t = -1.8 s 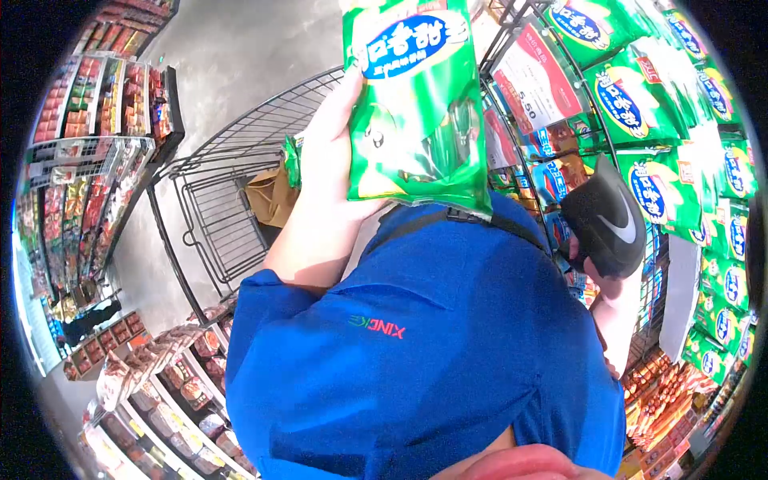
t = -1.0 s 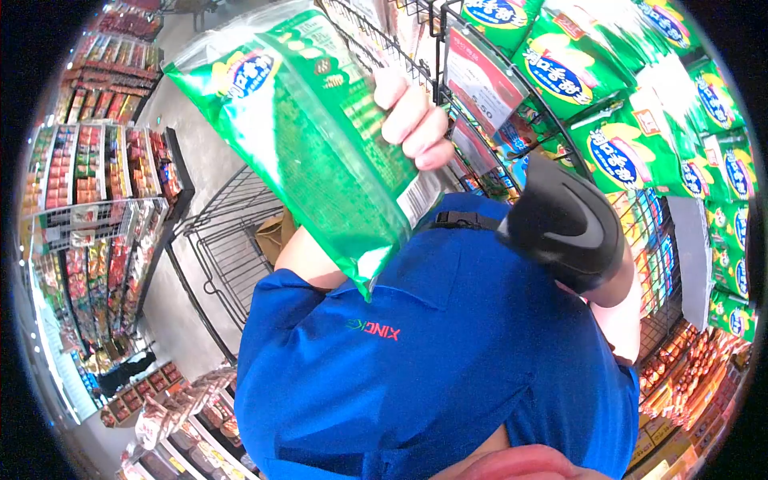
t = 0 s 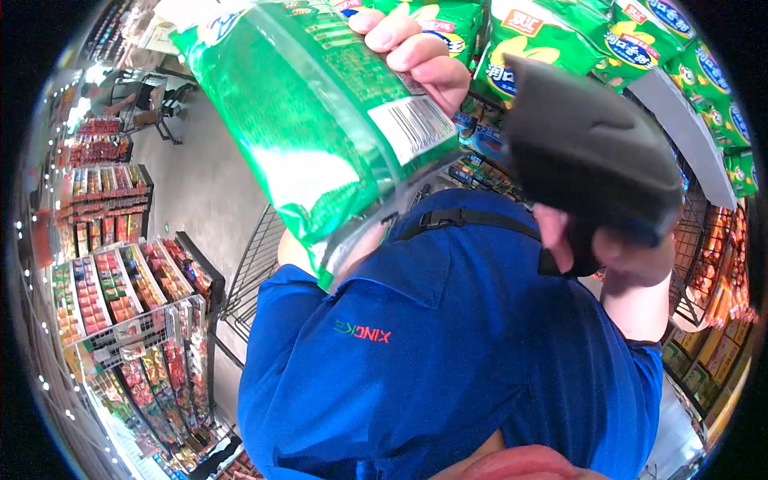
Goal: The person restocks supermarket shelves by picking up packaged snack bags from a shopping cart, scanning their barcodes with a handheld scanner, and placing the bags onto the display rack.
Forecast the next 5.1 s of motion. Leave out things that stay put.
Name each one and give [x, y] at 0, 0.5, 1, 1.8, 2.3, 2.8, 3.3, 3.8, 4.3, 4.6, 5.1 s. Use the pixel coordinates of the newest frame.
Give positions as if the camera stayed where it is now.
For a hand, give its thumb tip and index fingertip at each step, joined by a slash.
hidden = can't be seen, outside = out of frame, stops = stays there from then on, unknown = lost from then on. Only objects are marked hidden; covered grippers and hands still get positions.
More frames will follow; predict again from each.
green corn sausage bag: [322, 120] [499, 36] [624, 95] [687, 122] [672, 72] [631, 51] [627, 51] stops
black handheld barcode scanner: [590, 156] [719, 184] [744, 216] [728, 237] hidden [742, 268] [737, 264] [731, 262] [614, 248] [505, 192] [420, 196]
left hand: [345, 28]/[349, 18] outside [617, 16]/[633, 26] unknown
right hand: [594, 260]/[553, 149] [731, 238]/[663, 133] [743, 268]/[720, 149] [714, 283]/[711, 189] [742, 292]/[742, 222] [736, 292]/[734, 231] [729, 284]/[724, 225] [722, 284]/[712, 222] [590, 270]/[582, 218] [504, 240]/[494, 187] [429, 228]/[415, 197]

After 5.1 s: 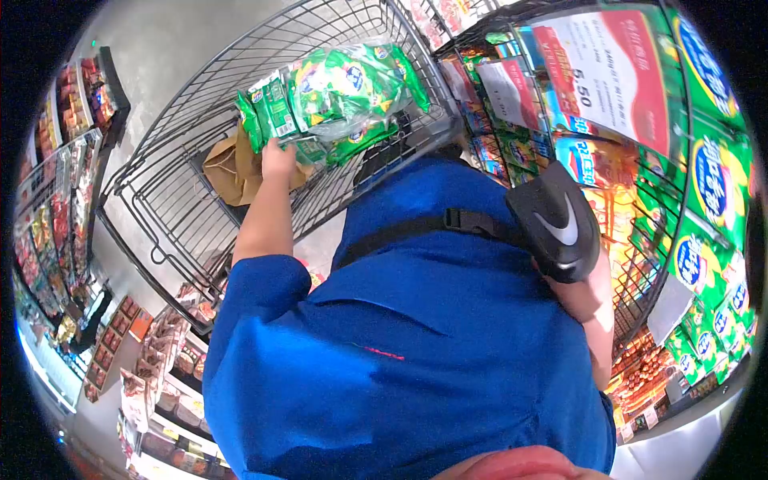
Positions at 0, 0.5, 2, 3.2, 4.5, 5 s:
green corn sausage bag: [271, 108] [271, 99] [716, 386] [688, 411] [680, 424] [698, 337]
black handheld barcode scanner: [554, 224] [517, 192] [632, 359] [629, 385] [637, 405] [635, 402]
left hand: [291, 145]/[276, 138] [295, 120]/[260, 113] [729, 322]/[707, 329] [708, 373]/[693, 377] [702, 418]/[708, 408] [714, 335]/[718, 326]
right hand: [541, 265]/[546, 217] [502, 232]/[513, 189] [606, 367]/[630, 336] [605, 407]/[635, 376] [625, 409]/[655, 393] [626, 410]/[649, 382]

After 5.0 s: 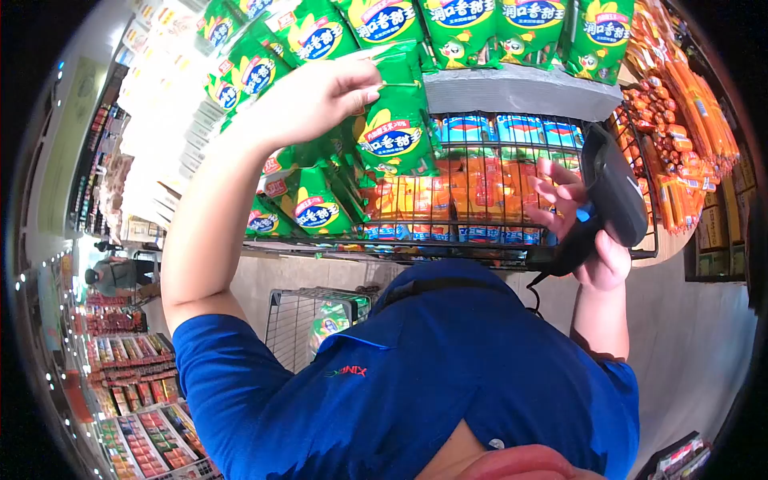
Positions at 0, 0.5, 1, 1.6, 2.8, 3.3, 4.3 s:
black handheld barcode scanner: [607, 198] [615, 193] [602, 200] [603, 202] [590, 201] [591, 202] [582, 204]
left hand: [373, 96]/[368, 91] [382, 84]/[380, 74] [333, 86]/[327, 73] [339, 92]/[329, 86] [363, 84]/[351, 73] [369, 82]/[361, 78] [391, 271]/[389, 265]
right hand: [603, 236]/[569, 165] [616, 235]/[571, 183] [597, 245]/[557, 190] [598, 246]/[556, 192] [585, 241]/[547, 184] [582, 247]/[559, 172] [574, 246]/[537, 196]

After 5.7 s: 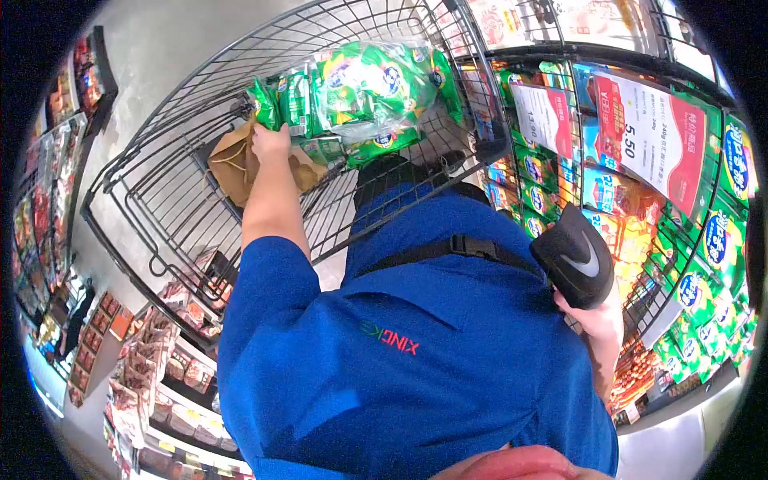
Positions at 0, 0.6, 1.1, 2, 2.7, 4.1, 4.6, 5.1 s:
green corn sausage bag: [266, 106] [272, 107] [577, 186] [672, 315] [645, 323] [621, 356] [631, 376] [679, 388]
black handheld barcode scanner: [575, 257] [572, 263] [600, 327] [606, 385] [609, 397] [585, 410] [603, 413] [625, 406]
left hand: [284, 125]/[259, 127] [275, 146]/[268, 129] [559, 353]/[614, 267] [659, 374]/[675, 344] [660, 362]/[650, 366] [608, 404]/[622, 388] [646, 420]/[660, 402] [687, 415]/[688, 408]
right hand: [555, 297]/[568, 250] [551, 305]/[567, 250] [572, 356]/[606, 312] [582, 399]/[608, 383] [586, 403]/[619, 382] [570, 414]/[594, 402] [589, 420]/[613, 404] [617, 413]/[643, 387]

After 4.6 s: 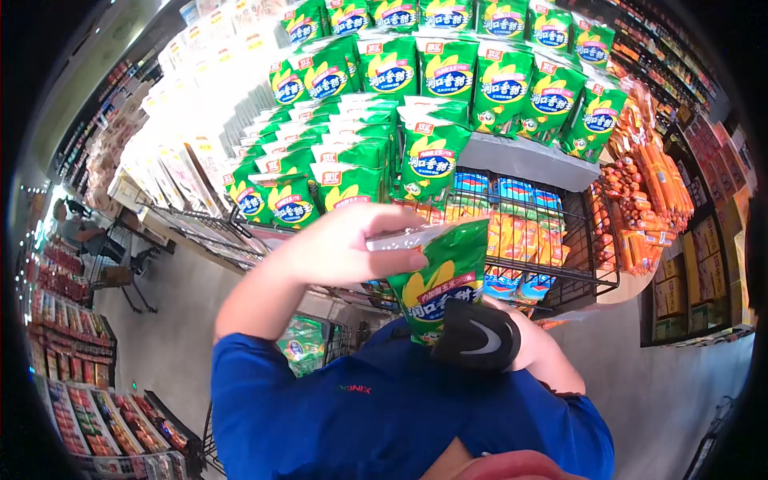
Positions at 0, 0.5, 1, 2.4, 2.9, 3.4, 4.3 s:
green corn sausage bag: [442, 282] [445, 175] [422, 171] stops
black handheld barcode scanner: [478, 336] [520, 277] [572, 238] [570, 241] [518, 277] [404, 336] [347, 346]
left hand: [420, 269]/[430, 230] [444, 128]/[434, 136] [429, 137]/[425, 138] [355, 105]/[361, 105] [383, 323]/[383, 316] [327, 384]/[326, 384] [287, 392]/[283, 392]
right hand: [467, 365]/[442, 324] [505, 302]/[498, 239] [576, 253]/[549, 226] [571, 252]/[544, 228] [514, 310]/[490, 274] [418, 366]/[397, 332] [351, 369]/[349, 349]

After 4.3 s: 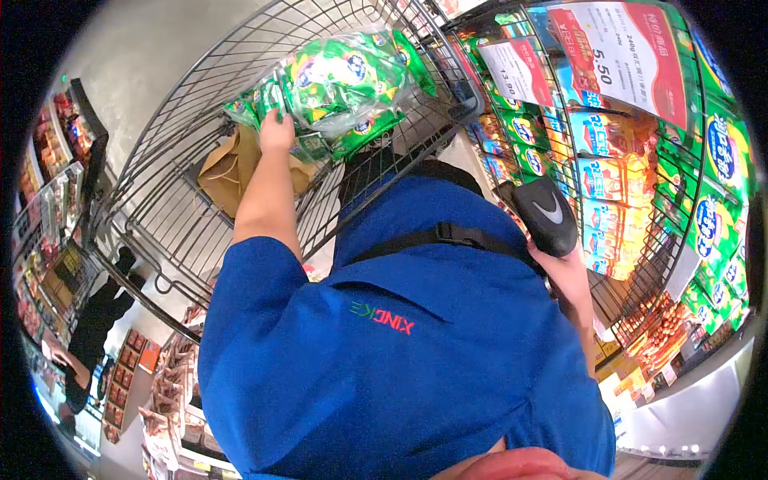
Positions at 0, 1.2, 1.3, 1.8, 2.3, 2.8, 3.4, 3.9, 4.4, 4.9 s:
green corn sausage bag: [274, 103] [359, 270] [459, 447] [644, 453] [695, 358] [682, 373] [677, 383] [673, 388] [675, 357] [677, 351]
black handheld barcode scanner: [542, 216] [620, 233] [676, 278] [655, 385] [640, 380] [639, 367] [641, 365] [634, 365] stops
left hand: [288, 118]/[276, 113] [315, 315]/[311, 321] outside unknown
right hand: [528, 250]/[539, 219] [589, 283]/[593, 228] [632, 320]/[661, 250] [630, 405]/[670, 364] [632, 392]/[658, 360] [617, 382]/[649, 356] [620, 381]/[645, 360] [612, 379]/[643, 357] stops

